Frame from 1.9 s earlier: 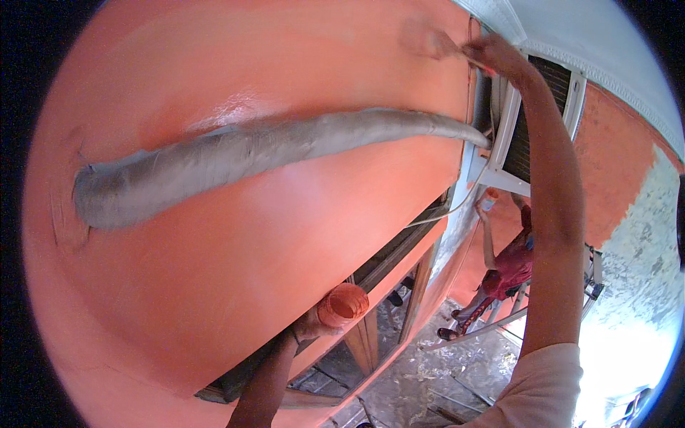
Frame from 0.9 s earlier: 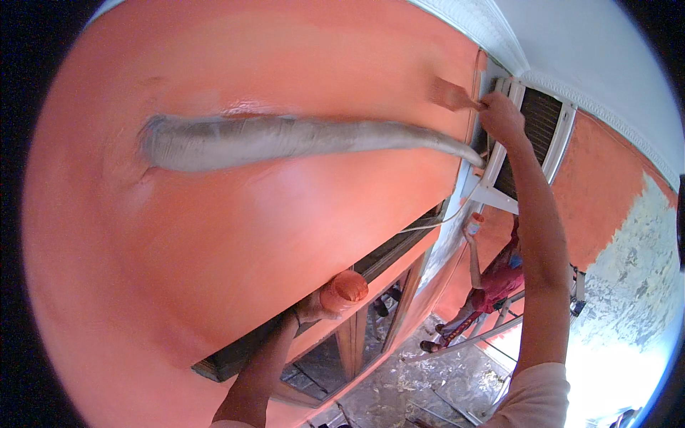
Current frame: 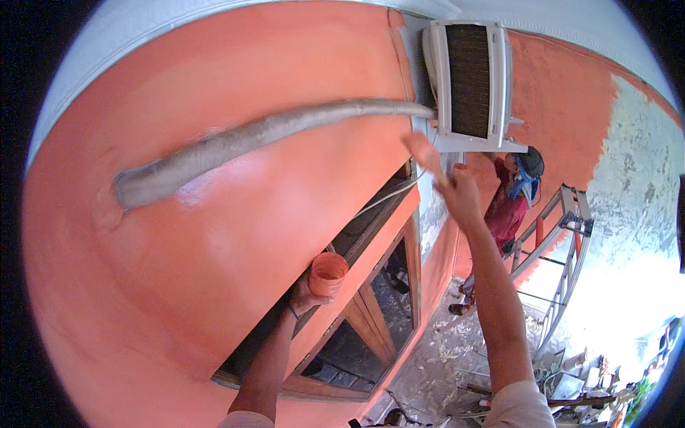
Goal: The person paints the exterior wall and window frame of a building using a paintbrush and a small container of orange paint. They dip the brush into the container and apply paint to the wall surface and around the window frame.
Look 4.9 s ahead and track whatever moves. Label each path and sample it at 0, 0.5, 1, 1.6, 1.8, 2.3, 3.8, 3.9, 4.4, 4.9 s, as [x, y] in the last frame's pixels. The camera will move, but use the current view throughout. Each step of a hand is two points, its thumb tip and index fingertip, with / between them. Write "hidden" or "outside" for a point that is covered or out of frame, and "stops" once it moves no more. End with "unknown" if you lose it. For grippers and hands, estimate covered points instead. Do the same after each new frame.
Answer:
paintbrush with orange-coated bristles: [430, 160] [412, 70] [405, 38] [366, 29] [282, 84] [285, 86] [446, 378] [452, 379] [468, 394] [472, 390]
small orange paint container: [327, 274] [330, 278] [339, 280] hidden hidden hidden [409, 372] [430, 396] [454, 423] [458, 421]
right hand: [436, 185]/[443, 192] [422, 81]/[423, 78] [406, 55]/[409, 57] [369, 33]/[379, 34] [301, 92]/[311, 91] [306, 105]/[307, 97] [443, 391]/[434, 387] [446, 392]/[436, 387] [470, 407]/[452, 402] [471, 405]/[452, 401]

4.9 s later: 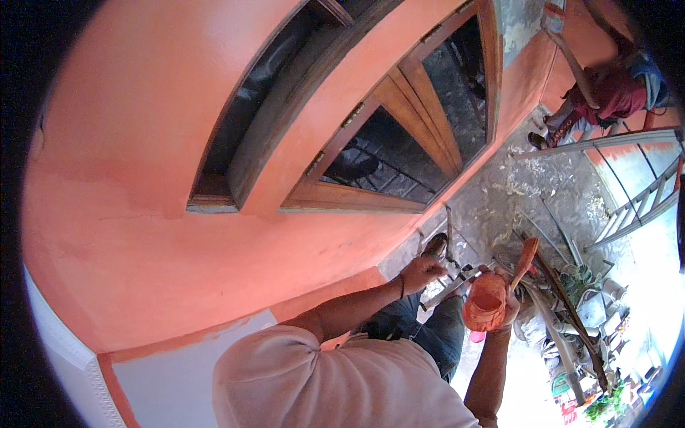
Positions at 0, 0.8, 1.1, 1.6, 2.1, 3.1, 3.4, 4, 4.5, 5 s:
paintbrush with orange-coated bristles: [521, 267] [480, 151] [492, 5] [429, 92] outside outside [457, 52] outside [392, 171] [476, 266]
small orange paint container: [486, 303] [404, 262] [374, 270] [371, 271] [361, 270] [357, 270] [362, 263] [355, 274] [365, 270] [423, 284]
left hand: [444, 279]/[445, 266] [403, 236]/[424, 241] [365, 245]/[392, 247] [363, 247]/[387, 249] [354, 245]/[377, 247] [348, 247]/[372, 248] [350, 239]/[377, 241] [346, 253]/[369, 251] [361, 244]/[383, 250] [429, 263]/[440, 269]
right hand: [510, 291]/[494, 268] [467, 168]/[474, 168] [491, 17]/[491, 27] [445, 98]/[448, 106] [486, 11]/[489, 15] outside [472, 70]/[474, 74] [499, 0]/outside [396, 200]/[401, 179] [459, 273]/[454, 265]

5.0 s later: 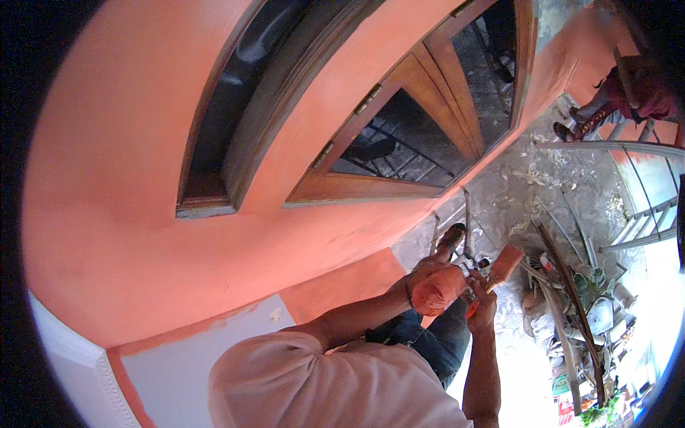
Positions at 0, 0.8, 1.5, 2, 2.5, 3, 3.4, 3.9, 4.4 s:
paintbrush with orange-coated bristles: [496, 276] [418, 232] [458, 76] [306, 198] [283, 215] [385, 94] [342, 153] [305, 228] [501, 166]
small orange paint container: [438, 290] [403, 293] [369, 305] [365, 301] [370, 304] [370, 305] [366, 303] [375, 296] [402, 286]
left hand: [446, 268]/[458, 275] [401, 266]/[421, 270] [358, 284]/[376, 282] [351, 279]/[369, 276] [360, 280]/[377, 278] [360, 281]/[379, 279] [356, 278]/[376, 276] [366, 271]/[385, 271] [393, 262]/[409, 262]
right hand: [478, 282]/[473, 272] [419, 257]/[418, 242] [458, 90]/[447, 88] [319, 214]/[321, 210] [295, 240]/[298, 236] [388, 126]/[388, 126] [359, 174]/[360, 173] [319, 246]/[321, 241] [491, 190]/[494, 203]

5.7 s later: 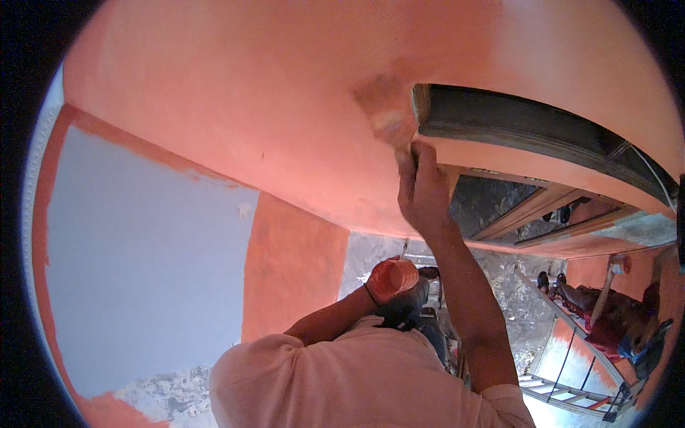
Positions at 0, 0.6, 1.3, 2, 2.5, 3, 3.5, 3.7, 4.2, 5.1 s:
paintbrush with orange-coated bristles: [394, 128] [467, 290] [487, 346] [479, 367] [490, 357] [496, 342] [510, 328] [514, 308] [521, 274] [495, 353]
small orange paint container: [393, 279] [409, 288] [460, 350] [456, 370] [469, 361] [475, 350] [490, 337] [496, 318] [506, 285] [480, 356]
left hand: [396, 258]/[408, 263] [418, 266]/[429, 276] [441, 306]/[437, 303] [407, 300]/[404, 292] [411, 297]/[409, 291] [412, 300]/[408, 294] [412, 305]/[408, 298] [415, 307]/[406, 299] [417, 302]/[411, 297] [418, 294]/[416, 286]
right hand: [404, 156]/[410, 148] [450, 289]/[447, 282] [475, 347]/[473, 334] [459, 359]/[460, 356] [476, 350]/[469, 348] [483, 336]/[476, 336] [497, 326]/[494, 324] [505, 308]/[502, 303] [514, 280]/[513, 271] [477, 345]/[495, 347]

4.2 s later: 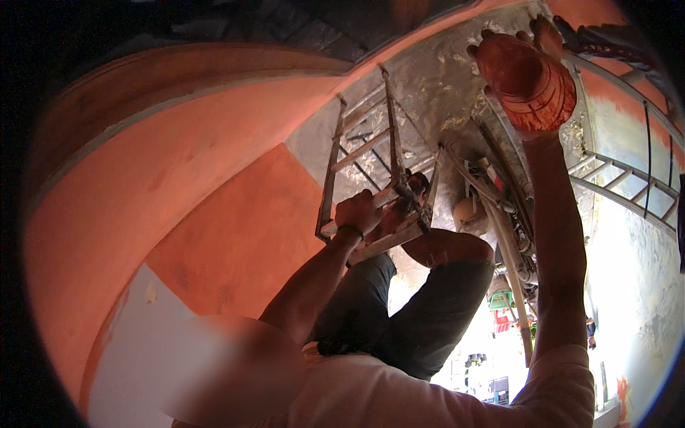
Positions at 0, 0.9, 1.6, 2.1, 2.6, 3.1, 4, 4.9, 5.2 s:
paintbrush with orange-coated bristles: [547, 41] [577, 259] [569, 202] [539, 185] [513, 172] [508, 181] [501, 194] [476, 172] [480, 177]
small orange paint container: [527, 83] [549, 272] [541, 212] [540, 166] [520, 155] [496, 206] [481, 191] [457, 183] [463, 191]
left hand: [381, 207]/[366, 205] [371, 194]/[359, 184] [351, 195]/[341, 196] [354, 202]/[344, 202] [354, 190]/[344, 184] [382, 199]/[365, 185] [429, 270]/[427, 271] [409, 278]/[407, 279] [404, 272]/[403, 272]
right hand: [543, 63]/[518, 40] [535, 258]/[572, 236] [556, 207]/[557, 182] [560, 169]/[552, 143] [534, 168]/[528, 143] [486, 211]/[514, 194] [484, 200]/[490, 184] [467, 178]/[460, 167] [472, 183]/[462, 174]

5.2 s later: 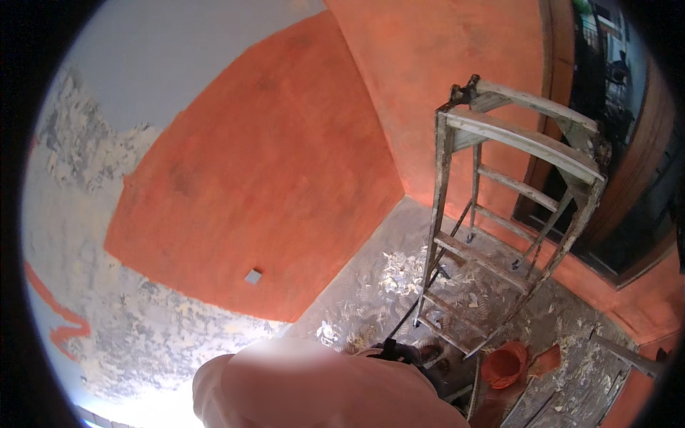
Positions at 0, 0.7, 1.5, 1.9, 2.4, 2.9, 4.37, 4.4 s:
paintbrush with orange-coated bristles: [542, 365] hidden hidden [354, 278] [304, 299] [255, 339] [263, 260] [262, 261]
small orange paint container: [504, 366] hidden hidden [356, 313] [308, 330] [270, 369] [236, 305] [235, 304]
left hand: [299, 358]/[296, 356] [342, 387]/[341, 385] [360, 423]/[363, 421] outside [292, 405]/[296, 403] [258, 365]/[263, 356] [232, 304]/[236, 292] [231, 303]/[234, 292]

